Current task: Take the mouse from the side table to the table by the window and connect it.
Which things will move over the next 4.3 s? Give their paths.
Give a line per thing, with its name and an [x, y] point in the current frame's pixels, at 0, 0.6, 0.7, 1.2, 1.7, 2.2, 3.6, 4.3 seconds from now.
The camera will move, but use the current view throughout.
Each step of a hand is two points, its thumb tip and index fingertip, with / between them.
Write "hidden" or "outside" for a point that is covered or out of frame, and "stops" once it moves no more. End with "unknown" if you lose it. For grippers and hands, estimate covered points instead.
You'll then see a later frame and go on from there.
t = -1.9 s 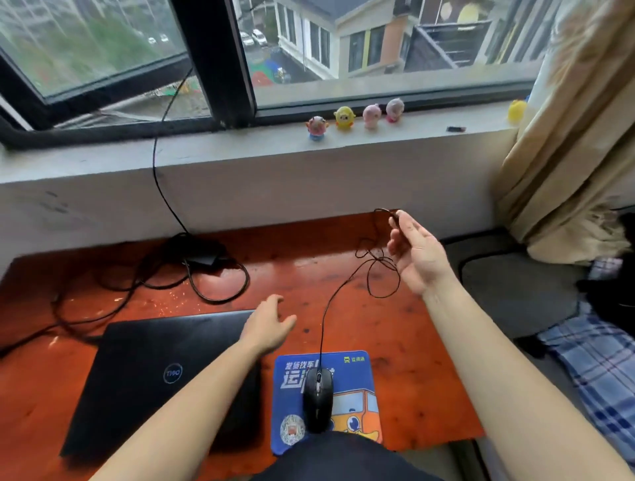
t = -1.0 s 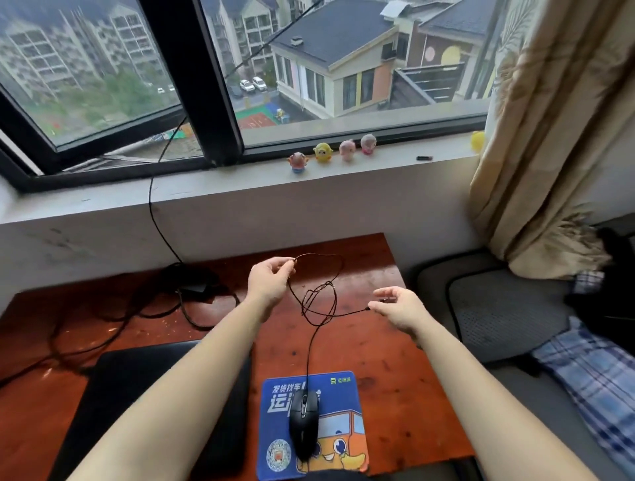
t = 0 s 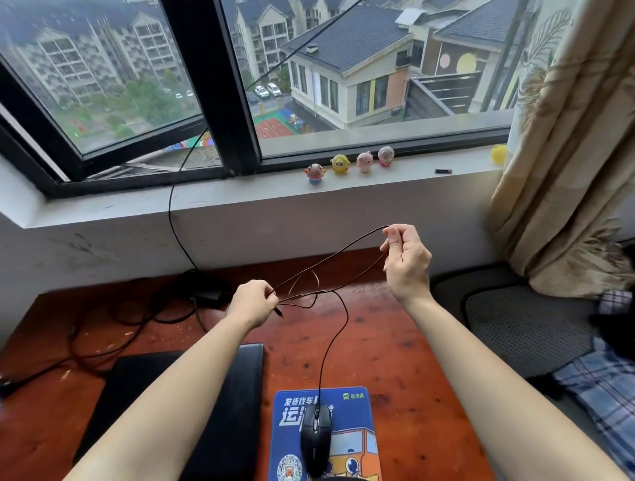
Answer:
black mouse cable with USB plug: [316, 273] [297, 239] [283, 251] [194, 275] [69, 282] [63, 386] [77, 406] [75, 404]
left hand: [273, 297]/[273, 302] [255, 236]/[264, 239] [229, 238]/[238, 240] [106, 304]/[128, 310] [50, 350]/[36, 349] [71, 388]/[64, 387] [82, 409]/[89, 401] [79, 404]/[90, 399]
right hand: [393, 229]/[386, 233] [345, 296]/[340, 294] [352, 291]/[350, 287] [277, 284]/[278, 284] [170, 289]/[168, 285] [135, 374]/[155, 345] [130, 393]/[147, 364] [131, 393]/[146, 364]

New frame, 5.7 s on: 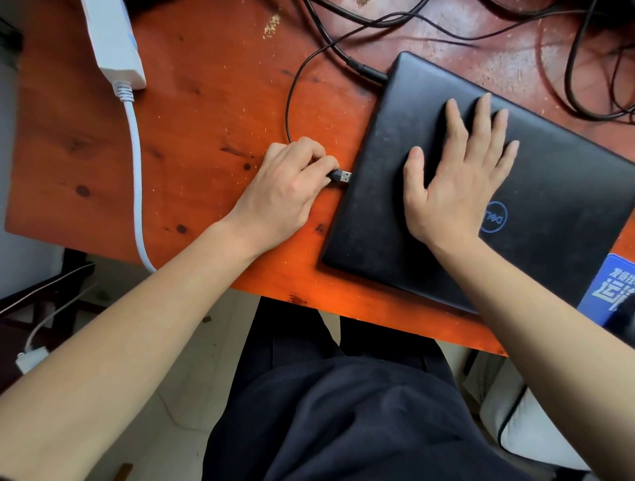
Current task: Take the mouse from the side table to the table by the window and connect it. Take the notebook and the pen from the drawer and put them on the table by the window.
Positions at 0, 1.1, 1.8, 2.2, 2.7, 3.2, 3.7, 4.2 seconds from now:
left hand: [321, 175]/[329, 166] [328, 172]/[327, 158] [325, 168]/[295, 124] [346, 161]/[283, 78] unknown
right hand: [419, 149]/[458, 104] [419, 149]/[458, 104] [414, 155]/[448, 109] [482, 178]/[503, 123] unknown

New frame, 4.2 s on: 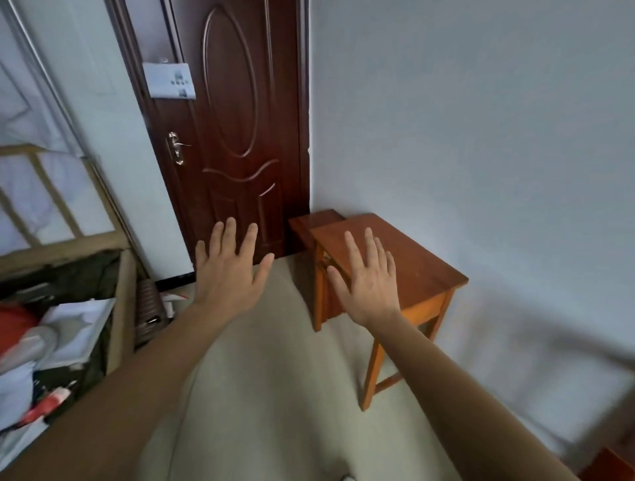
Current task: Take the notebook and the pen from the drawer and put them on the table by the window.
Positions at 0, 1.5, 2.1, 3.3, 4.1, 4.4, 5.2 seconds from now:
left hand: [268, 255]/[250, 229] [280, 140]/[280, 132] [303, 132]/[307, 126] [288, 236]/[289, 228] [285, 235]/[289, 231] [271, 239]/[276, 236] [270, 240]/[275, 239]
right hand: [333, 265]/[349, 234] [307, 147]/[320, 138] [323, 144]/[336, 137] [300, 258]/[313, 266] [300, 257]/[312, 264] [286, 262]/[295, 271] [284, 274]/[294, 282]

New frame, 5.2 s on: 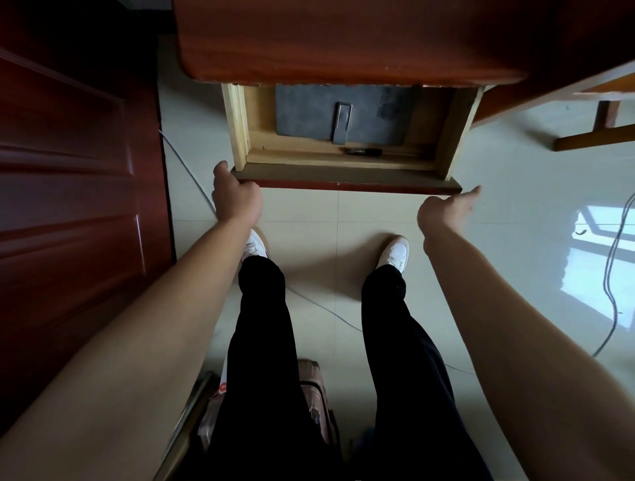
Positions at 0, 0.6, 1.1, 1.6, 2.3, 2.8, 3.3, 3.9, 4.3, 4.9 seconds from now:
wooden drawer: [345, 141] [354, 131] [354, 131] [354, 131] [354, 131] [354, 131] [354, 131] [354, 131] [349, 136] [358, 120]
gray ring-binder notebook: [342, 111] [342, 111] [342, 111] [342, 111] [342, 113] [344, 127] [355, 167] [338, 0] [340, 6] [340, 6]
black pen: [369, 152] [369, 152] [368, 148] [370, 147] [410, 117] [441, 110] [443, 194] outside [435, 176] [446, 154]
left hand: [240, 189]/[226, 164] [295, 178]/[270, 161] [297, 177]/[272, 156] [298, 178]/[273, 158] [315, 126]/[277, 105] [293, 128]/[285, 128] [289, 197]/[284, 200] [274, 67]/[232, 37] [266, 146]/[240, 180] [286, 144]/[268, 147]
right hand: [436, 208]/[467, 187] [380, 153]/[409, 132] [375, 153]/[400, 144] [373, 160]/[400, 147] [413, 145]/[418, 125] [427, 131]/[415, 144] [436, 209]/[425, 216] [457, 44]/[454, 34] [413, 167]/[397, 187] [419, 167]/[417, 158]

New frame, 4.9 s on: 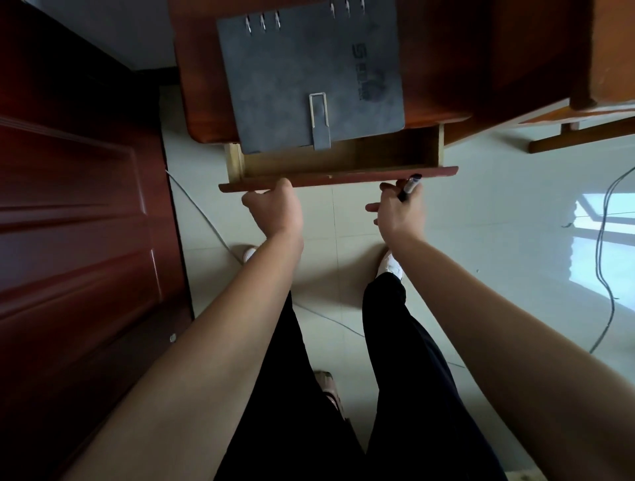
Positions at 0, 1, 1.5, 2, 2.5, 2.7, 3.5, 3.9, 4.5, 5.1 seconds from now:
wooden drawer: [337, 164] [307, 155] hidden hidden hidden hidden hidden hidden hidden hidden
gray ring-binder notebook: [313, 74] [315, 76] [346, 154] [361, 157] outside outside hidden hidden hidden hidden
black pen: [408, 189] [367, 135] [428, 181] [551, 157] hidden hidden hidden hidden hidden hidden
left hand: [281, 187]/[266, 190] [257, 121]/[264, 139] [289, 118]/[248, 97] outside/[286, 36] unknown
right hand: [394, 194]/[392, 187] [329, 118]/[332, 149] [380, 181]/[378, 186] [506, 137]/[463, 168] unknown

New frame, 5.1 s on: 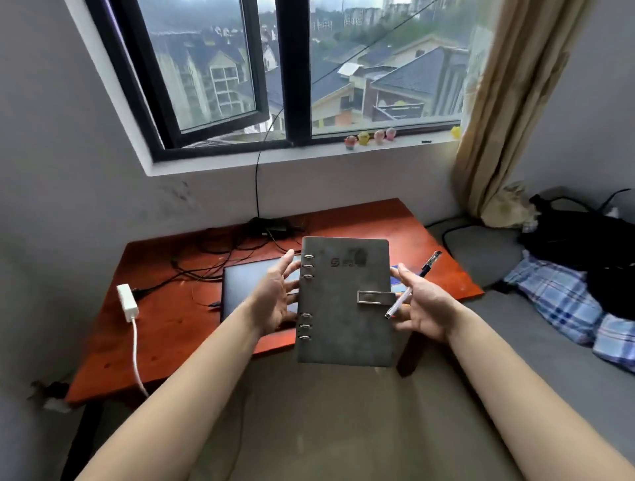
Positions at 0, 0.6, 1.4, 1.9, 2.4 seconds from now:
gray ring-binder notebook: [343, 300] [381, 228] [397, 241] stops
black pen: [413, 284] [416, 219] [420, 233] [391, 227] [361, 244]
left hand: [293, 252]/[314, 261] [354, 198]/[365, 206] [377, 218]/[385, 226] [353, 233]/[339, 237] [347, 265]/[332, 257]
right hand: [394, 265]/[377, 279] [406, 209]/[394, 221] [410, 224]/[406, 235] [386, 227]/[389, 235] [361, 248]/[365, 248]

